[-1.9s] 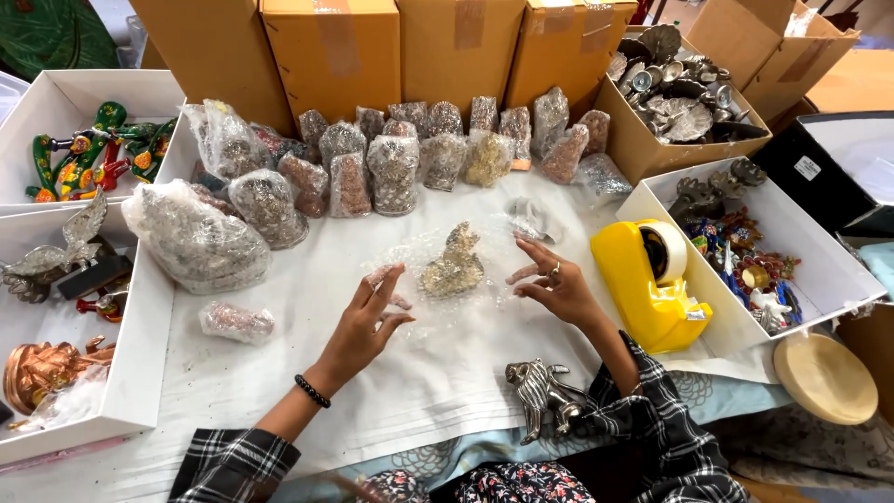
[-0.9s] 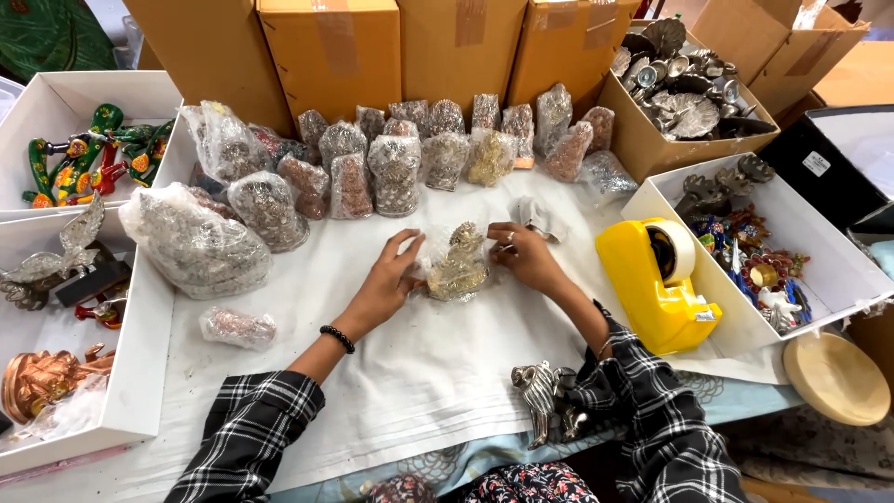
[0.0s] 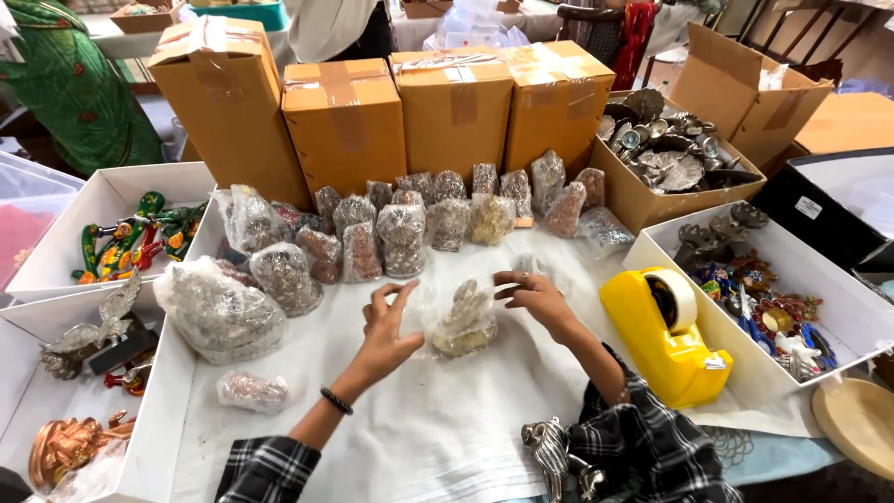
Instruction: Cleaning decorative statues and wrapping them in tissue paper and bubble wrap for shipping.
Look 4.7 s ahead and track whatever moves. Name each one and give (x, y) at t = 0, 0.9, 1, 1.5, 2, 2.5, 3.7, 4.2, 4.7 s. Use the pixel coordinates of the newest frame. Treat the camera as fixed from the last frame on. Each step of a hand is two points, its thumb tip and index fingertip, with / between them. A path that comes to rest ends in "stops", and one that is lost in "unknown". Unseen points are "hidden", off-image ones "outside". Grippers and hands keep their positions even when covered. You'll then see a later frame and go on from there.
clear bubble wrap sheet: (458, 313) (442, 299) (439, 307) (446, 296) (450, 296) (442, 305) (454, 330) (465, 320) (459, 319)
left hand: (421, 339)/(415, 285) (421, 325)/(420, 316) (421, 315)/(425, 304) (447, 309)/(450, 291) (450, 309)/(456, 290) (448, 318)/(447, 293) (444, 340)/(431, 314) (448, 340)/(441, 316) (468, 352)/(451, 333)
right hand: (513, 298)/(493, 282) (503, 317)/(494, 287) (502, 309)/(495, 286) (482, 295)/(478, 287) (488, 291)/(476, 274) (476, 298)/(473, 299) (486, 328)/(454, 320) (492, 335)/(468, 285) (462, 313)/(474, 307)

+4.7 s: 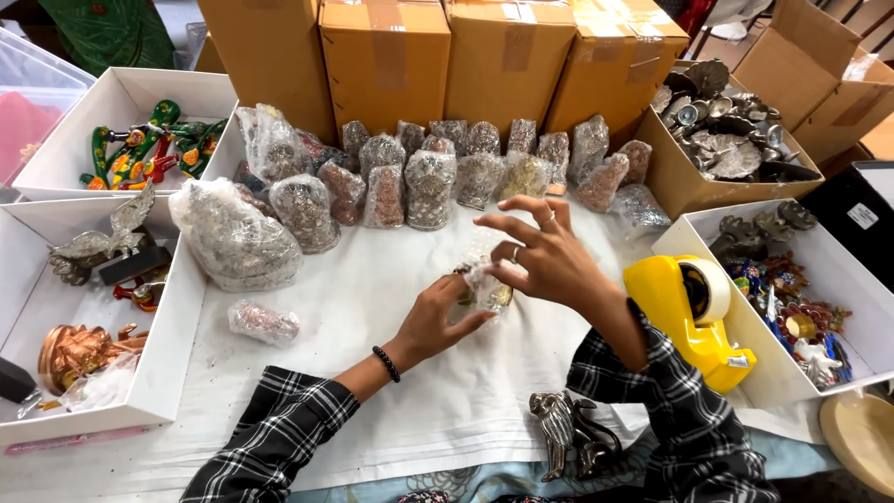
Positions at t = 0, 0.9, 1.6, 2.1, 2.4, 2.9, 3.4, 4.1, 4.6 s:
small golden statue: (483, 289) (488, 279) (493, 283) (499, 279) stops
clear bubble wrap sheet: (483, 281) (489, 266) (488, 271) (491, 261) stops
strip of clear tape: hidden hidden hidden hidden hidden hidden (750, 340) (740, 375) (741, 382)
left hand: (489, 316)/(473, 294) (480, 298)/(456, 261) (469, 289)/(465, 279) (471, 294)/(489, 289) (484, 292)/(495, 274) stops
right hand: (492, 276)/(505, 271) (492, 289)/(493, 269) (526, 284)/(532, 254) (777, 343)/(785, 341) (767, 343)/(756, 343) (738, 341)/(761, 320) (776, 368)/(779, 358) (749, 385)/(744, 383) (751, 390)/(747, 385)

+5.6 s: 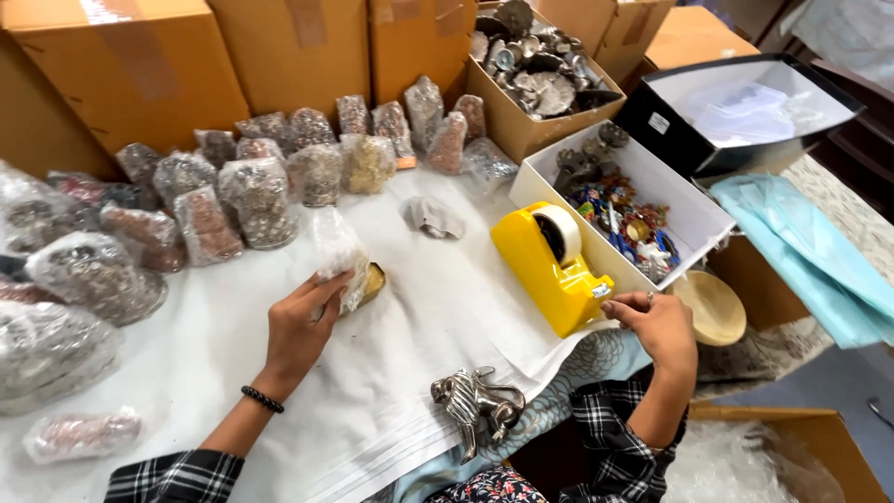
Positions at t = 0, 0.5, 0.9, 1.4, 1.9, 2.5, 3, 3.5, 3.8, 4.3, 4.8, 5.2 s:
small golden statue: (356, 282) (268, 330) (284, 327) (286, 329) (283, 336) (295, 340) (312, 317) (327, 298) (324, 280) (346, 292) (342, 297) (340, 298)
clear bubble wrap sheet: (339, 256) (323, 273) (326, 292) (322, 296) (316, 298) (329, 304) (334, 299) (338, 294) (327, 248) (332, 278) (328, 284) (326, 292)
strip of clear tape: (603, 302) (624, 275) hidden hidden hidden hidden hidden hidden hidden hidden hidden hidden
left hand: (338, 292)/(347, 270) (270, 297)/(313, 291) (296, 294)/(345, 251) (309, 293)/(329, 209) (304, 295)/(326, 200) (307, 296)/(350, 214) (330, 286)/(338, 273) (317, 297)/(313, 295) (306, 261)/(296, 241) (333, 291)/(308, 252) (337, 273)/(318, 257) (328, 275)/(320, 260)
right hand: (605, 307)/(610, 303) (634, 273)/(644, 267) (418, 315)/(418, 305) (332, 294)/(335, 290) (315, 281)/(316, 278) (306, 258)/(316, 244) (338, 265)/(319, 262) (349, 308)/(332, 280) (386, 206)/(370, 177) (360, 239)/(349, 215) (353, 268)/(367, 253) (357, 281)/(349, 268)

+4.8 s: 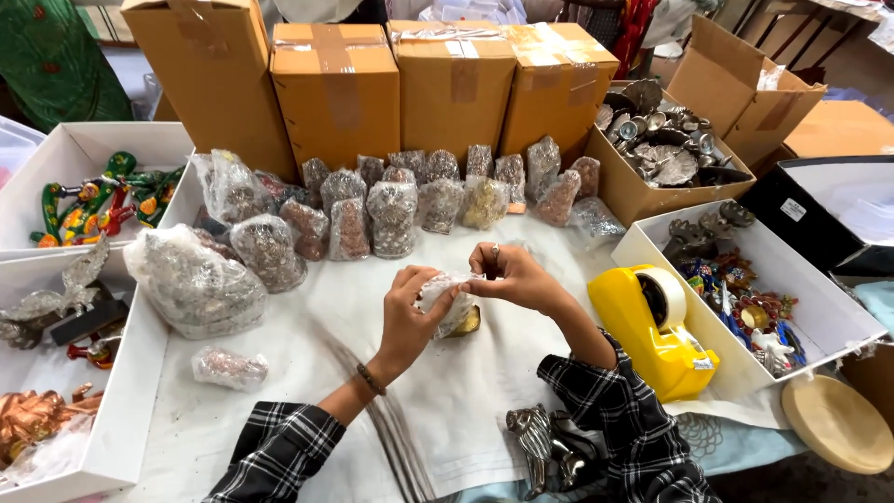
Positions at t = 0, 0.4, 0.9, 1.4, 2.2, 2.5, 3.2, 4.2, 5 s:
clear bubble wrap sheet: (444, 299) (443, 304) (447, 298) (453, 301) (463, 305) (451, 298) stops
strip of clear tape: hidden hidden hidden hidden hidden hidden (679, 334) (699, 375) hidden
left hand: (454, 290)/(442, 275) (448, 291)/(443, 277) (441, 283)/(421, 268) (448, 300)/(450, 286) (462, 306)/(456, 297) (459, 297)/(461, 274) (465, 302)/(472, 290) (463, 311)/(461, 288) (452, 307)/(462, 287)
right hand: (466, 290)/(480, 280) (470, 301)/(464, 288) (458, 284)/(461, 273) (464, 283)/(466, 273) (492, 315)/(478, 313) (687, 307)/(692, 297) (694, 340)/(698, 320) (703, 382)/(713, 383) (492, 376)/(478, 354)

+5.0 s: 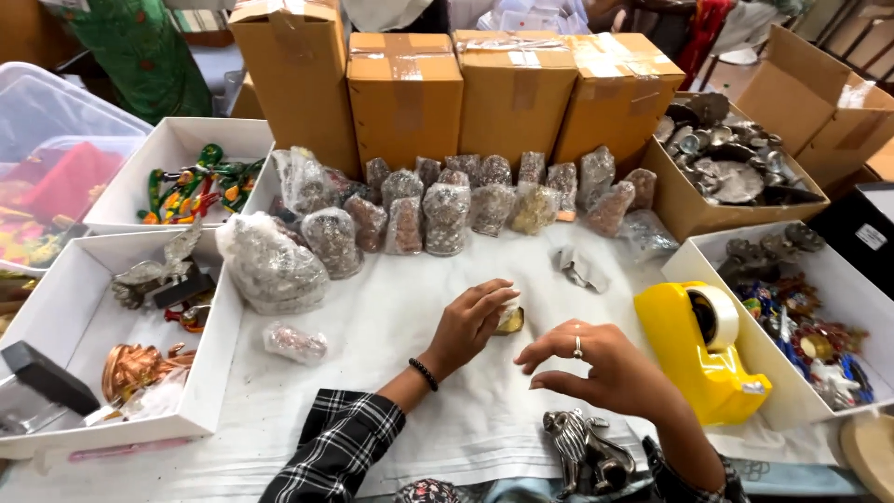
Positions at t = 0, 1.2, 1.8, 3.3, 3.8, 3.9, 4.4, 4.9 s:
small golden statue: (506, 316) (516, 313) (515, 316) (499, 312) (496, 312) stops
clear bubble wrap sheet: (503, 305) (516, 302) (514, 305) (496, 302) (494, 302) stops
left hand: (502, 309)/(514, 290) (502, 314)/(517, 283) (501, 315)/(516, 281) (492, 322)/(490, 293) (492, 323)/(482, 295) (496, 325)/(489, 293) (469, 289)/(471, 273) (498, 319)/(490, 294)
right hand: (538, 380)/(525, 357) (525, 309)/(521, 285) (517, 312)/(520, 289) (507, 334)/(517, 324) (505, 334)/(519, 325) (503, 334)/(516, 322) (491, 365)/(479, 327) (511, 318)/(510, 299)

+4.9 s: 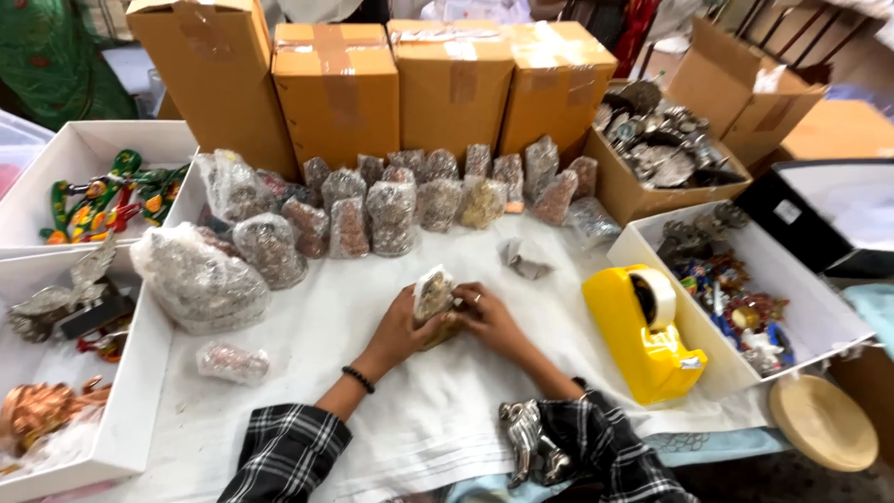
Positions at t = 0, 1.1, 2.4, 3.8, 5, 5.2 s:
small golden statue: (434, 307) (438, 316) (439, 315) (498, 234) (541, 213) (551, 194)
clear bubble wrap sheet: (433, 293) (438, 301) (436, 300) (500, 215) (546, 204) (554, 187)
crumpled grey cleaning cloth: (525, 258) (525, 258) (525, 258) (479, 298) (476, 294) hidden
left hand: (442, 316)/(433, 292) (422, 334)/(412, 323) (452, 309)/(437, 293) (489, 214)/(483, 201) (549, 257)/(546, 250) (551, 228)/(548, 221)
right hand: (455, 313)/(454, 294) (460, 311)/(463, 309) (476, 284)/(475, 264) (472, 312)/(480, 304) (470, 313)/(476, 296) (465, 309)/(470, 298)

